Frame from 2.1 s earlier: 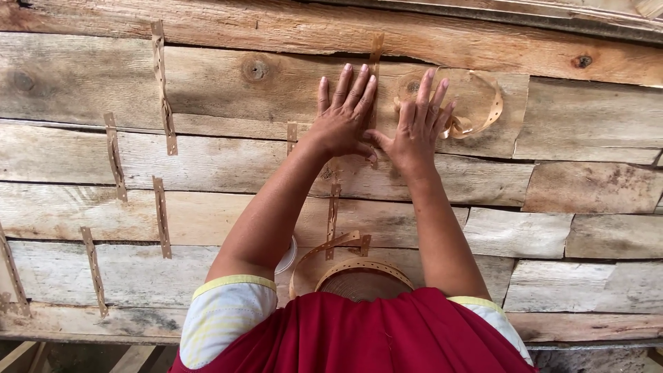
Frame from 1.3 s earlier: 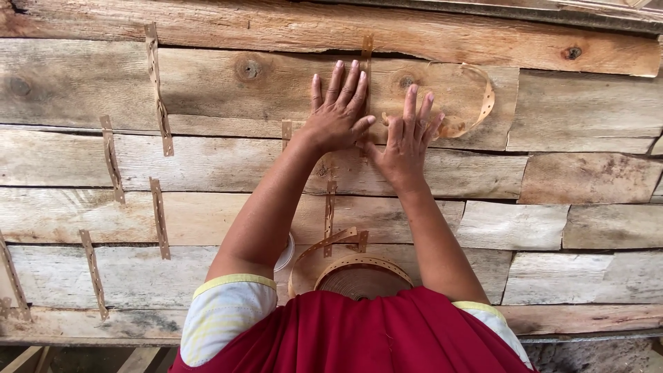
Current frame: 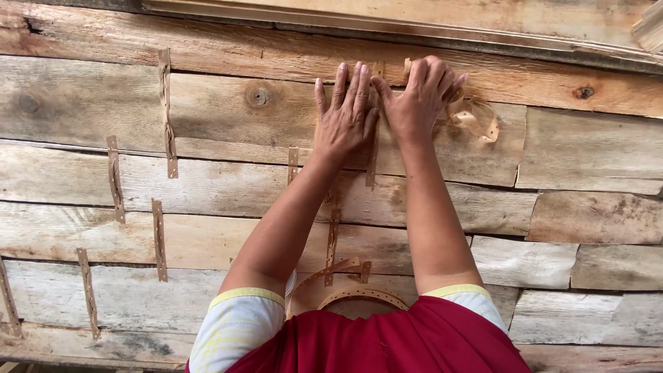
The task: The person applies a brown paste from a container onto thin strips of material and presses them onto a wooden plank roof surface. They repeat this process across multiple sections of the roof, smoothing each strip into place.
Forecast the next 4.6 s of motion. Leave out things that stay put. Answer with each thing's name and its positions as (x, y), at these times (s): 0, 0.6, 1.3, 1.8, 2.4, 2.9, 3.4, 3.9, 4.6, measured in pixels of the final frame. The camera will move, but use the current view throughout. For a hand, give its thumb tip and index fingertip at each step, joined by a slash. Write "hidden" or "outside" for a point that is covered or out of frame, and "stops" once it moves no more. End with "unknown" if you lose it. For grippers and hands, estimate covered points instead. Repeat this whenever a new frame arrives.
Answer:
perforated brown tape strip: (474, 120) (477, 115) (474, 116) (473, 127) (475, 145) (476, 150) (477, 137) (459, 117) (462, 121)
left hand: (376, 108)/(364, 69) (378, 111)/(380, 75) (371, 105)/(369, 70) (374, 116)/(379, 79) (380, 109)/(378, 80) (381, 110)/(379, 82) (378, 110)/(370, 71) stops
right hand: (368, 78)/(412, 70) (373, 65)/(415, 62) (383, 73)/(418, 66) (375, 117)/(404, 103) (368, 155)/(403, 130) (364, 146)/(402, 127) (376, 116)/(411, 107) (373, 74)/(408, 72) (371, 95)/(414, 71)

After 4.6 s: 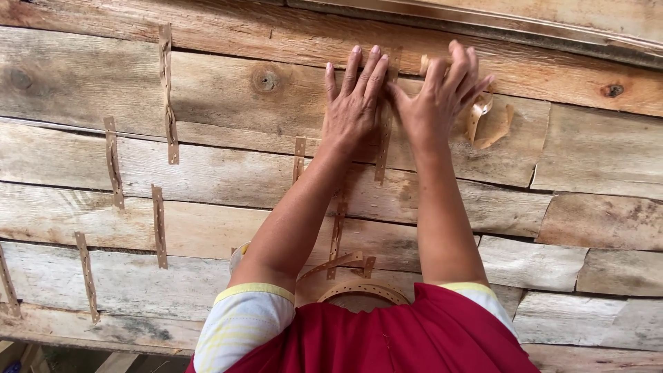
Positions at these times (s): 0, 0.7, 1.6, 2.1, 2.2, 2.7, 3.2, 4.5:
perforated brown tape strip: (481, 118) (473, 160) (433, 333) outside outside outside (255, 306) (202, 347)
left hand: (387, 97)/(385, 57) (398, 100)/(389, 59) (404, 359)/(418, 321) outside/(289, 336) outside/(261, 347) (264, 372)/(280, 368) (218, 322)/(227, 320) outside
right hand: (384, 85)/(433, 61) (376, 169)/(408, 145) (447, 372)/(468, 323) outside outside outside (313, 307)/(322, 276) (256, 292)/(247, 264)

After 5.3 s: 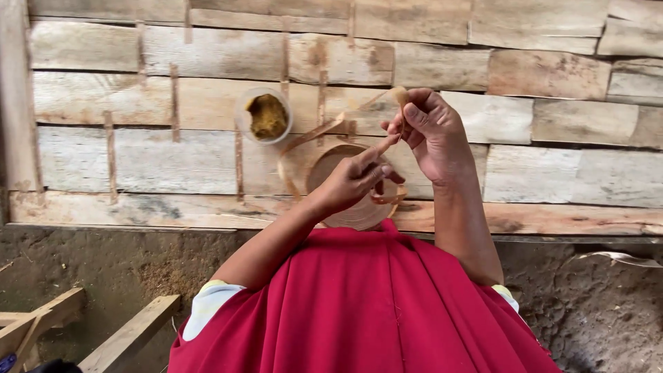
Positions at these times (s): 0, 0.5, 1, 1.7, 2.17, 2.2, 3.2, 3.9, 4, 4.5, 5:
perforated brown tape strip: (396, 133) (434, 123) (398, 100) (391, 98) (391, 96) (391, 96) (392, 103) stops
left hand: (391, 169)/(401, 138) (428, 92)/(424, 86) (395, 47)/(393, 43) (389, 39)/(383, 37) (391, 31)/(386, 18) (392, 28)/(386, 17) (399, 70)/(399, 36) (399, 79)/(404, 53) (400, 80)/(404, 52) (400, 98)/(405, 52) (402, 101)/(407, 51)
right hand: (409, 108)/(405, 96) (439, 133)/(435, 143) (400, 129)/(398, 133) (390, 121)/(389, 124) (388, 120)/(388, 123) (388, 120)/(388, 124) (387, 120)/(388, 127) (388, 120)/(390, 127) (388, 119)/(391, 127) (389, 117)/(394, 128) (385, 112)/(390, 122)

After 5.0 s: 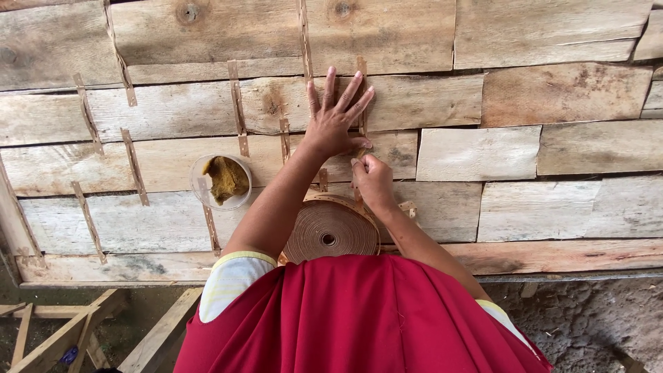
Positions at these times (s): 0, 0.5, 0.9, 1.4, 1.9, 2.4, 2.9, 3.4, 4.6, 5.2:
perforated brown tape strip: (362, 153) (365, 136) (425, 120) (441, 106) (426, 141) (427, 157) (391, 122) (437, 136) (376, 212) (228, 200)
left hand: (372, 147)/(373, 89) (366, 142)/(369, 85) (368, 149)/(351, 76) (371, 144)/(355, 76) (370, 140)/(361, 77) (363, 154)/(367, 80) (370, 123)/(367, 81) (412, 106)/(413, 68) (376, 197)/(377, 195) (167, 204)/(171, 195)
right hand: (352, 161)/(357, 176) (361, 148)/(357, 157) (364, 97)/(396, 80) (354, 42)/(390, 29) (360, 111)/(386, 84) (351, 131)/(384, 104) (352, 157)/(385, 123) (412, 140)/(424, 141) (370, 210)/(368, 204) (242, 178)/(254, 164)

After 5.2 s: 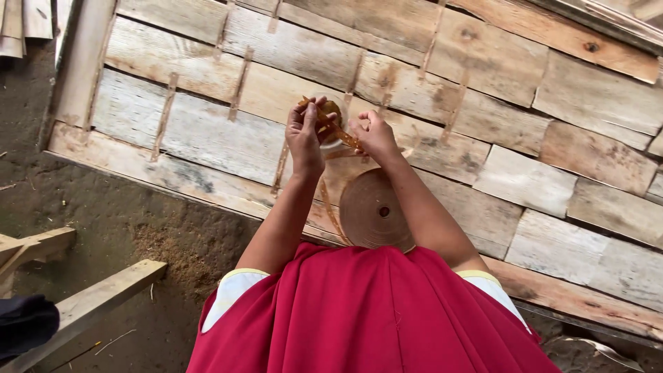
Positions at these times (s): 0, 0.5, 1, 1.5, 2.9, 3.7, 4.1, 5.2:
perforated brown tape strip: (340, 133) (416, 151) (493, 233) (495, 215) (639, 227) (505, 190) (479, 182) (481, 179)
plastic tub of brown paste: (326, 124) (414, 142) (486, 222) (533, 234) stops
left hand: (312, 104)/(313, 100) (410, 122)/(412, 114) (488, 200)/(489, 195) (484, 207)/(487, 204) (630, 196)/(661, 173) (521, 152)/(519, 150) (492, 134)/(493, 132) (500, 147)/(511, 135)
right hand: (351, 123)/(359, 119) (438, 158)/(432, 157) (506, 242)/(501, 242) (467, 238)/(494, 215) (499, 237)/(547, 222) (500, 204)/(489, 203) (477, 190)/(466, 194) (473, 185)/(461, 190)

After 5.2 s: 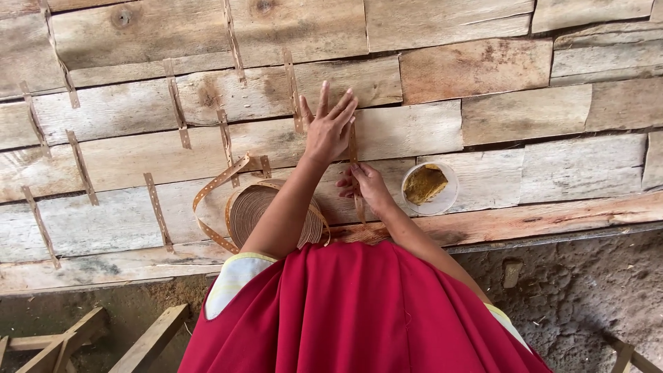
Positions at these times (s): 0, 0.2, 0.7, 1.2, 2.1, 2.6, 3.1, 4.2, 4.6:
perforated brown tape strip: (353, 155) (354, 157) (354, 159) (356, 163) (354, 171) (354, 174) (354, 174) (405, 120) (411, 113)
left hand: (354, 117)/(358, 99) (352, 123)/(356, 99) (356, 136)/(355, 101) (361, 138)/(361, 119) (359, 160)/(357, 122) (359, 178)/(356, 122) (355, 174)/(357, 121) (360, 178)/(342, 116) (360, 178)/(352, 119)
right hand: (351, 162)/(345, 171) (351, 164)/(344, 172) (351, 164)/(344, 176) (349, 167)/(343, 178) (350, 174)/(343, 185) (350, 175)/(345, 184) (350, 178)/(351, 189) (350, 118)/(371, 84) (346, 113)/(372, 82)

